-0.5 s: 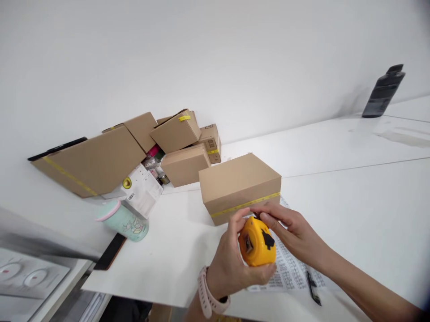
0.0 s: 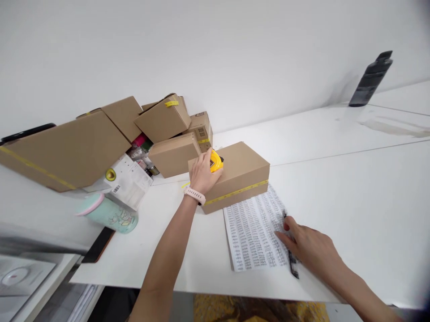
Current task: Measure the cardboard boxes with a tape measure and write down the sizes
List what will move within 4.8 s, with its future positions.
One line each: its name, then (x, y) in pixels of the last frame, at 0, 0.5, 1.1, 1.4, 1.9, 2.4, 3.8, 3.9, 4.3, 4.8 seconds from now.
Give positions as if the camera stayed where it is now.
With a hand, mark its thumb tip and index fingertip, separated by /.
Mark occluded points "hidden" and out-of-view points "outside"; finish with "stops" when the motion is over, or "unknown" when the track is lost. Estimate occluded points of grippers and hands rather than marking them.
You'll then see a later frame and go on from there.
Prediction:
black and clear pen: (290, 245) (356, 243) (364, 247) (363, 256) (353, 246) (350, 245) (356, 245) (356, 245) (353, 245) (357, 244)
left hand: (219, 168)/(214, 150) (277, 229)/(277, 217) (301, 260)/(286, 218) (300, 260)/(288, 225) (300, 259)/(290, 228) stops
right hand: (279, 229)/(287, 233) (329, 226)/(328, 224) (315, 228)/(318, 240) (304, 236)/(310, 240) (299, 236)/(309, 246) (300, 236)/(310, 248) (303, 233)/(315, 247) (303, 233)/(315, 247) (301, 234)/(310, 246) (303, 233)/(314, 247)

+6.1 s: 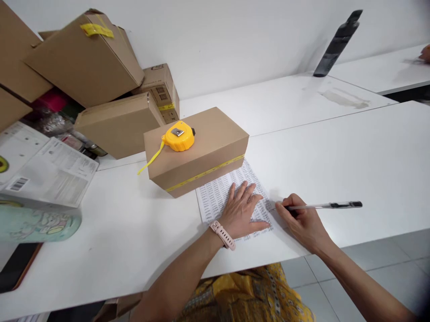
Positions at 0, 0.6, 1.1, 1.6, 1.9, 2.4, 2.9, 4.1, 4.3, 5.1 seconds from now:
yellow tape measure: (179, 136) (179, 136) (179, 136) (179, 136) (179, 136) (179, 136) (179, 132) (138, 158) (127, 158) (118, 159)
black and clear pen: (318, 206) (317, 207) (317, 206) (330, 215) (293, 218) (289, 224) stops
right hand: (275, 203)/(283, 213) (275, 203)/(284, 213) (277, 203)/(285, 213) (281, 200)/(282, 202) (279, 199)/(263, 190) (283, 198)/(261, 186) (286, 193)/(273, 183) (238, 116)/(241, 124) (236, 118)/(238, 127) (219, 131)/(224, 132)

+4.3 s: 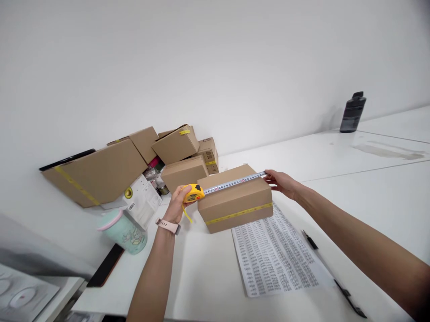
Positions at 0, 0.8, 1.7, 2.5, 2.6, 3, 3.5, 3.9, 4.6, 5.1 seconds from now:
yellow tape measure: (193, 193) (186, 194) (189, 202) (234, 214) (235, 215) (235, 216) (234, 224) (228, 228) (184, 206) (224, 229)
cardboard box with yellow tape stripe: (235, 198) (235, 198) (235, 198) (235, 198) (235, 198) (235, 198) (235, 198) (231, 199) (231, 194) (228, 187)
left hand: (192, 186)/(192, 187) (182, 186)/(187, 187) (190, 201)/(196, 196) (226, 196)/(235, 205) (227, 197)/(236, 206) (228, 199)/(236, 208) (228, 209)/(238, 216) (223, 217)/(230, 219) (182, 199)/(187, 198) (224, 218)/(224, 214)
right hand: (264, 171)/(266, 177) (252, 180)/(256, 180) (253, 175)/(257, 180) (233, 173)/(231, 172) (231, 172)/(229, 170) (224, 174)/(222, 173) (225, 174)/(223, 172) (230, 166)/(227, 162) (247, 176)/(246, 173) (241, 156)/(243, 167)

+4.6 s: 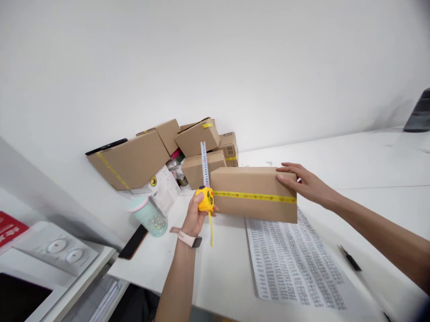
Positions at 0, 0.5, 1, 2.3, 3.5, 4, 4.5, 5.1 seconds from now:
yellow tape measure: (206, 199) (248, 231) (262, 241) (263, 240) (254, 250) (248, 293) (269, 287) (237, 185)
cardboard box with yellow tape stripe: (253, 193) (251, 183) (251, 179) (250, 180) (249, 182) (252, 199) (256, 197) (256, 197)
black and clear pen: (364, 283) (364, 283) (364, 283) (364, 283) (364, 283) (364, 283) (364, 283) (384, 305)
left hand: (205, 193)/(209, 192) (253, 219)/(249, 214) (266, 232)/(262, 225) (269, 237)/(262, 222) (249, 248)/(257, 228) (252, 313)/(258, 277) outside/(260, 237) (245, 189)/(240, 171)
right hand: (278, 175)/(275, 172) (271, 153)/(271, 166) (270, 152)/(273, 164) (266, 162)/(247, 158) (263, 161)/(252, 159) (283, 193)/(269, 180) (287, 242)/(281, 238) (351, 266)/(361, 272)

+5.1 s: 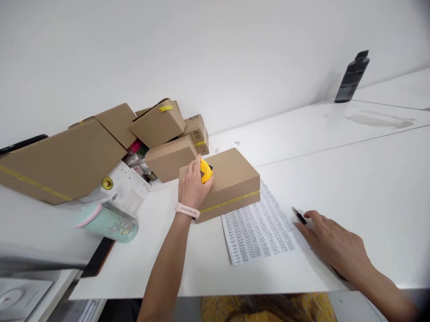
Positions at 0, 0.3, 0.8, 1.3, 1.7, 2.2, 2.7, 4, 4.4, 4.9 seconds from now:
black and clear pen: (318, 244) (330, 248) (356, 245) (329, 225) (321, 222) (319, 222) (319, 219) (313, 215) (313, 213) (309, 211)
left hand: (209, 175)/(202, 157) (222, 183)/(221, 172) (286, 241)/(285, 224) stops
right hand: (298, 221)/(305, 223) (313, 219)/(301, 214) (319, 221)/(307, 227) (293, 223)/(296, 233) (289, 222)/(302, 236) (289, 223)/(302, 236) (291, 221)/(304, 235) stops

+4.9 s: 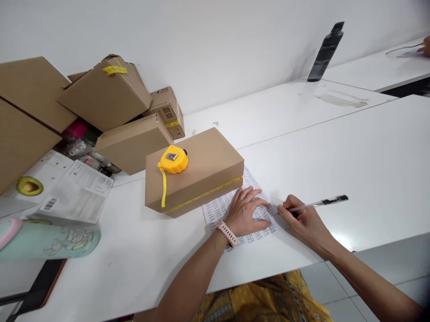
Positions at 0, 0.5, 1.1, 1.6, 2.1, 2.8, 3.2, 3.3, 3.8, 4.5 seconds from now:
yellow tape measure: (174, 159) (174, 159) (174, 159) (174, 159) (174, 159) (185, 169) (234, 248) (225, 254) (121, 193) (127, 184)
black and clear pen: (312, 205) (312, 205) (312, 204) (329, 208) (310, 233) (360, 293) stops
left hand: (270, 226)/(269, 208) (270, 226)/(269, 208) (270, 226)/(269, 208) (269, 226)/(269, 208) (234, 190)/(242, 186) (196, 179)/(179, 165) (239, 276)/(236, 238) (227, 276)/(223, 237) (100, 194)/(114, 188) (110, 181)/(127, 179)
right hand: (275, 205)/(289, 217) (276, 205)/(288, 216) (278, 204)/(290, 215) (283, 199)/(289, 206) (286, 203)/(268, 190) (290, 199)/(280, 189) (268, 224)/(245, 235) (259, 232)/(246, 246) (240, 135)/(247, 142) (219, 143)/(224, 146)

